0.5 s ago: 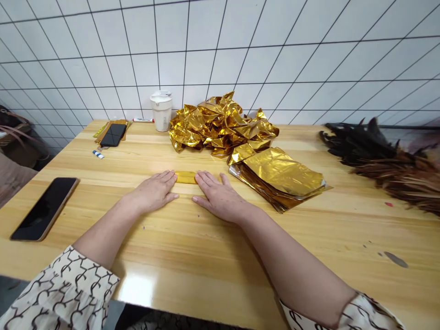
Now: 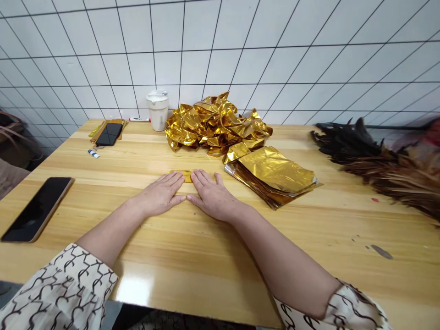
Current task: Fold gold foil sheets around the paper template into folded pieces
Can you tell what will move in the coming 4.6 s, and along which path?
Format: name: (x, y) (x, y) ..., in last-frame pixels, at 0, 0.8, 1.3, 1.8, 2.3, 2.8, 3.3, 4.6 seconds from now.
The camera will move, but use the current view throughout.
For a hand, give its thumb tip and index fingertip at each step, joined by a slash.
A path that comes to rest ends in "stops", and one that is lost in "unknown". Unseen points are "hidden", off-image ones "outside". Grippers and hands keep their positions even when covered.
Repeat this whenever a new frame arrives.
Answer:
left hand: (186, 197)/(184, 179) (192, 198)/(186, 176) (183, 200)/(177, 175) (184, 204)/(177, 175) (165, 189)/(166, 180) (164, 183)/(164, 185) (164, 182)/(165, 185) (185, 194)/(184, 176)
right hand: (184, 193)/(187, 175) (184, 192)/(185, 174) (183, 193)/(185, 174) (180, 197)/(177, 178) (203, 188)/(193, 185) (208, 186)/(203, 191) (197, 183)/(190, 174) (201, 174)/(199, 174)

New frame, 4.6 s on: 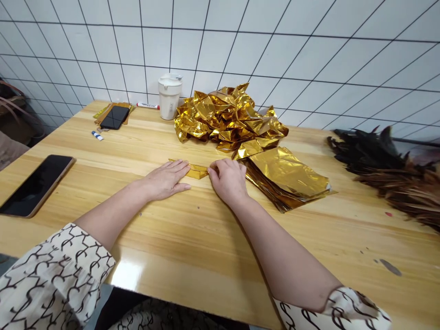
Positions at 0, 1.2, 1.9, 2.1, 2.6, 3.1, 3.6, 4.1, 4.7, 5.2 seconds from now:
folded gold foil strip: (195, 171) (188, 170) (190, 169) (194, 171) (193, 171) (191, 170) (191, 171) (190, 172) (189, 175) (190, 178)
left hand: (189, 186)/(189, 168) (183, 181)/(181, 166) (178, 173)/(175, 170) (189, 180)/(189, 168) (193, 185)/(196, 169) (187, 179)/(189, 171) (179, 173)/(177, 175) (181, 178)/(177, 176) (182, 180)/(175, 180) (178, 180)/(176, 181)
right hand: (208, 167)/(205, 167) (189, 187)/(190, 169) (208, 184)/(202, 172) (208, 184)/(201, 172) (191, 181)/(188, 166) (194, 181)/(193, 168) (199, 179)/(200, 172) (195, 183)/(198, 171) (200, 180)/(197, 170) (202, 184)/(198, 173)

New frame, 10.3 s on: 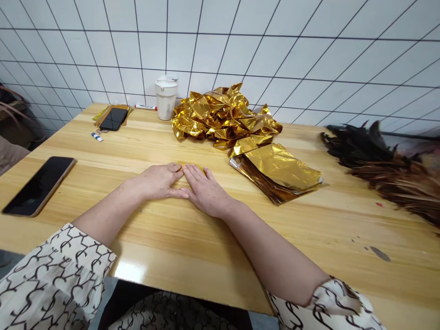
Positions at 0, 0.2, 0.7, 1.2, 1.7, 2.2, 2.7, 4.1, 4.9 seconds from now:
left hand: (188, 195)/(186, 173) (190, 193)/(183, 177) (193, 197)/(188, 168) (176, 179)/(176, 172) (168, 169)/(167, 175) (170, 171)/(168, 174) (171, 171)/(169, 173) (171, 165)/(175, 163) (189, 184)/(189, 169)
right hand: (181, 186)/(182, 168) (184, 187)/(187, 168) (186, 187)/(190, 168) (202, 180)/(196, 175) (209, 176)/(207, 182) (211, 177)/(206, 178) (205, 176)/(204, 176) (204, 168)/(202, 175) (191, 178)/(184, 173)

